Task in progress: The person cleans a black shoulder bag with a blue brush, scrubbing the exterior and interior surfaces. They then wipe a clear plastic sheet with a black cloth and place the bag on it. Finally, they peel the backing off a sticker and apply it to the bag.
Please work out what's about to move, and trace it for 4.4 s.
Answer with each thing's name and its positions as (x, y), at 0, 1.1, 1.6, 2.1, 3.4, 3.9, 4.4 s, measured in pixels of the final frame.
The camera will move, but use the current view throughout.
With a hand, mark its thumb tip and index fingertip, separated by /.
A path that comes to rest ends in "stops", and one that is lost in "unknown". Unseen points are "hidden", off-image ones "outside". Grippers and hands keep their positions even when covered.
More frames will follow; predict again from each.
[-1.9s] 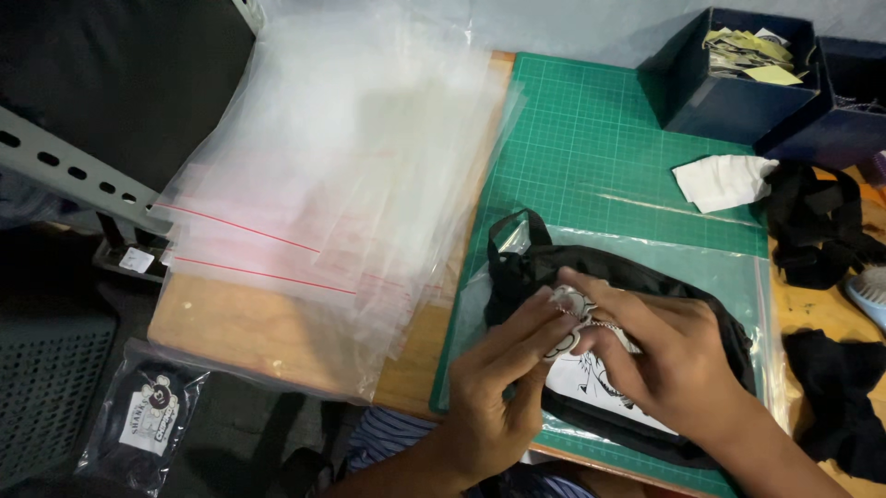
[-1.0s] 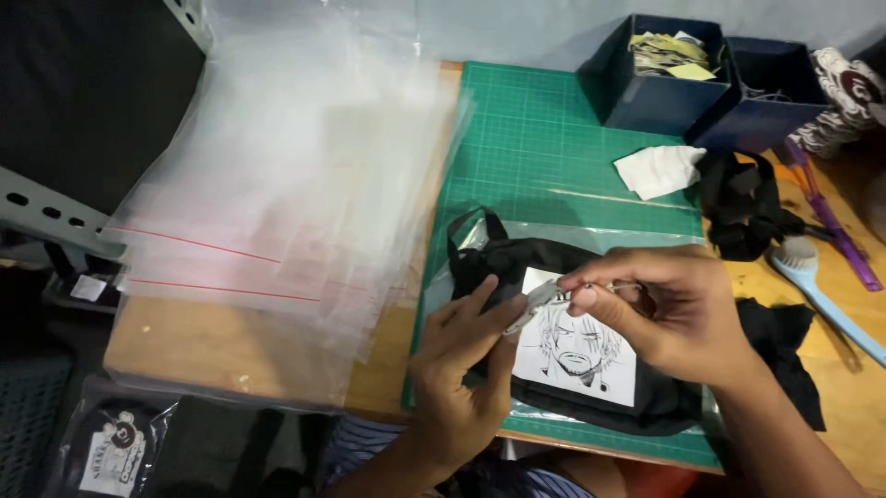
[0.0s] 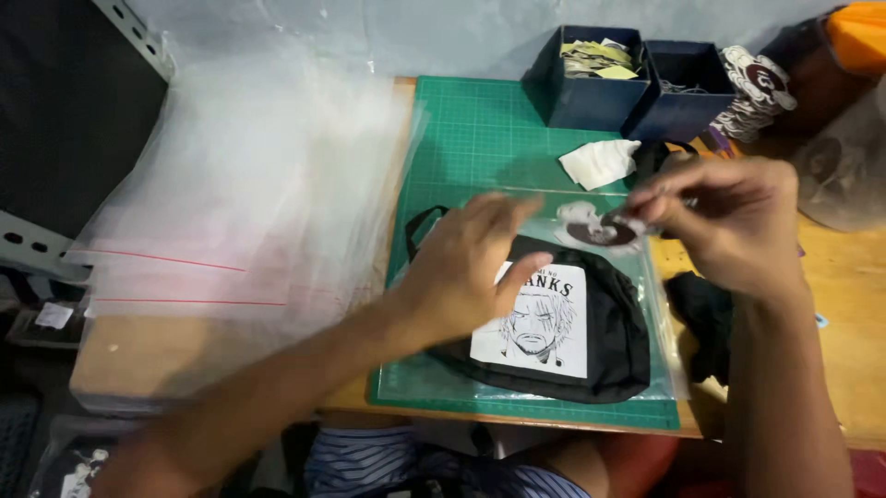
black shoulder bag with white Shanks print: (533, 318) (533, 318) (533, 318) (533, 318) (487, 302) (488, 298) (503, 291)
bear-shaped hang tag with ball chain: (599, 228) (522, 260) (516, 265) hidden (462, 265) (480, 282) (495, 308)
left hand: (546, 260)/(538, 202) (564, 280)/(556, 225) (530, 232)/(532, 243) (490, 235)/(498, 196) (396, 245)/(392, 243) (402, 258)/(406, 249) (418, 277)/(414, 241)
right hand: (636, 205)/(638, 199) (558, 239)/(562, 238) (569, 205)/(575, 187) (581, 198)/(567, 212) (416, 287)/(476, 259) (427, 265)/(456, 253) (444, 238)/(473, 243)

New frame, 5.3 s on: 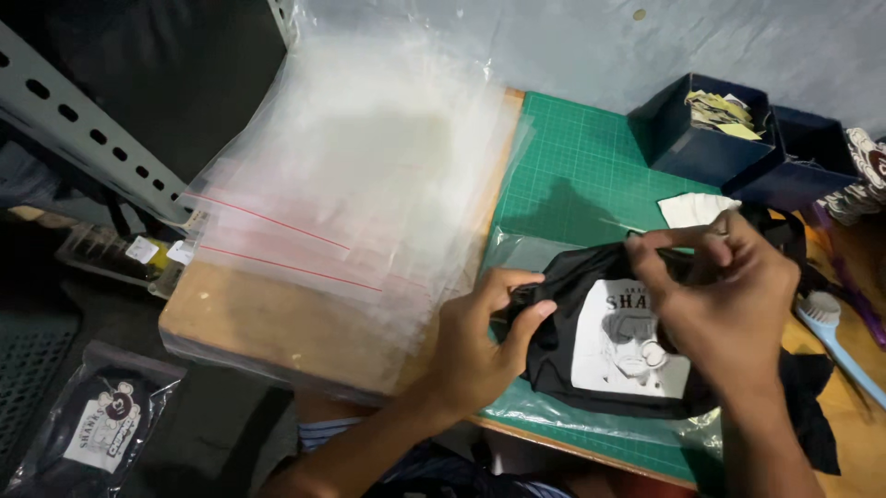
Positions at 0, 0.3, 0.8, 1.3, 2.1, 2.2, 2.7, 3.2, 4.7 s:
black shoulder bag with white Shanks print: (626, 332) (622, 323) (594, 292) (600, 293) (606, 301) (607, 302) (596, 313) (593, 320) (588, 328)
bear-shaped hang tag with ball chain: (633, 346) (644, 336) (780, 350) (776, 348) (763, 350) (770, 353) (763, 340) (758, 349) (760, 360)
left hand: (544, 306)/(538, 285) (534, 302)/(525, 283) (493, 279)/(477, 264) (495, 267)/(479, 246) (515, 273)/(501, 247) (527, 273)/(494, 224) (725, 241)/(677, 257) (714, 265)/(694, 275) (697, 271)/(691, 269)
right hand: (640, 239)/(715, 280) (677, 243)/(760, 263) (735, 235)/(820, 260) (733, 243)/(820, 262) (725, 251)/(756, 268) (723, 249)/(761, 267) (729, 257)/(753, 270) (719, 273)/(770, 279) (688, 297)/(748, 299)

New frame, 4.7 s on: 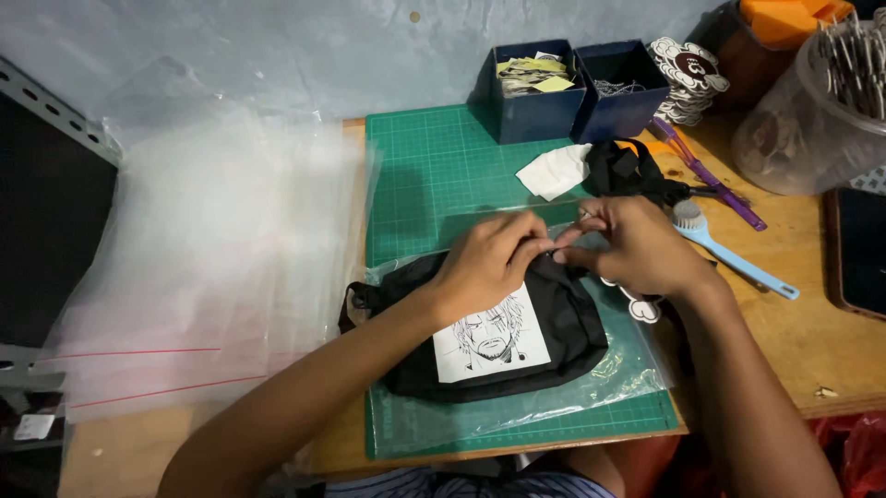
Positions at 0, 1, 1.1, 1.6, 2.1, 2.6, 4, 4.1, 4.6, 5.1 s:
bear-shaped hang tag with ball chain: (637, 297) (685, 324) (680, 325) (624, 329) (626, 355) (626, 364) (620, 363) (619, 360) (603, 352) (610, 338)
left hand: (547, 239)/(543, 238) (610, 285)/(559, 282) (587, 260)/(606, 269) (580, 284)/(574, 283) (569, 283)/(569, 283) (574, 293)/(575, 293) (571, 298)/(562, 291) (570, 299)/(561, 292) (571, 299)/(564, 294) (562, 293)/(573, 290)
right hand: (559, 261)/(606, 245) (648, 235)/(661, 264) (640, 231)/(656, 263) (611, 264)/(593, 266) (600, 303)/(599, 302) (586, 309)/(591, 300) (591, 315)/(585, 303) (588, 310)/(586, 302) (583, 302)/(585, 291) (570, 302)/(585, 282)

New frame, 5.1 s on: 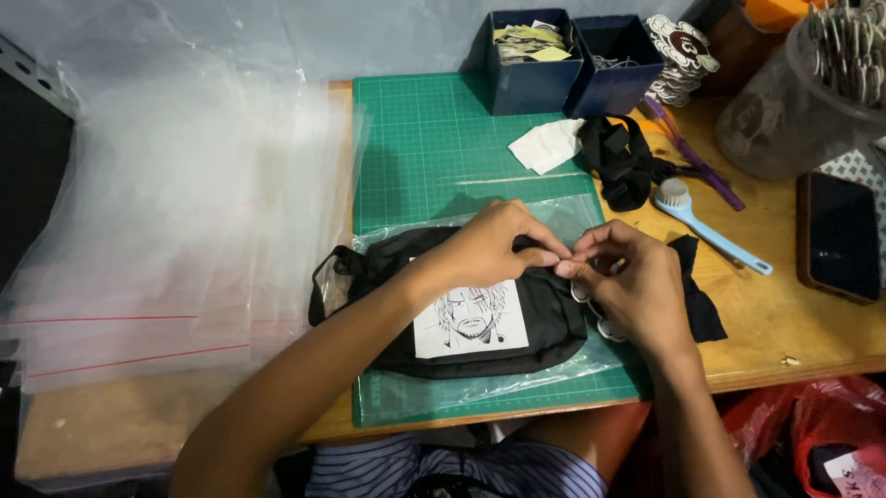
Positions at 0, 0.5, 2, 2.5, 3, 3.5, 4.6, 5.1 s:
bear-shaped hang tag with ball chain: (598, 307) (595, 286) (606, 283) (606, 284) (608, 286) (609, 285) (607, 284) (598, 282)
right hand: (561, 271)/(576, 252) (565, 278)/(569, 258) (568, 269)/(578, 253) (565, 266)/(595, 249) (565, 267)/(596, 257) (562, 266)/(593, 257) (567, 260)/(603, 264) (561, 267)/(599, 268)

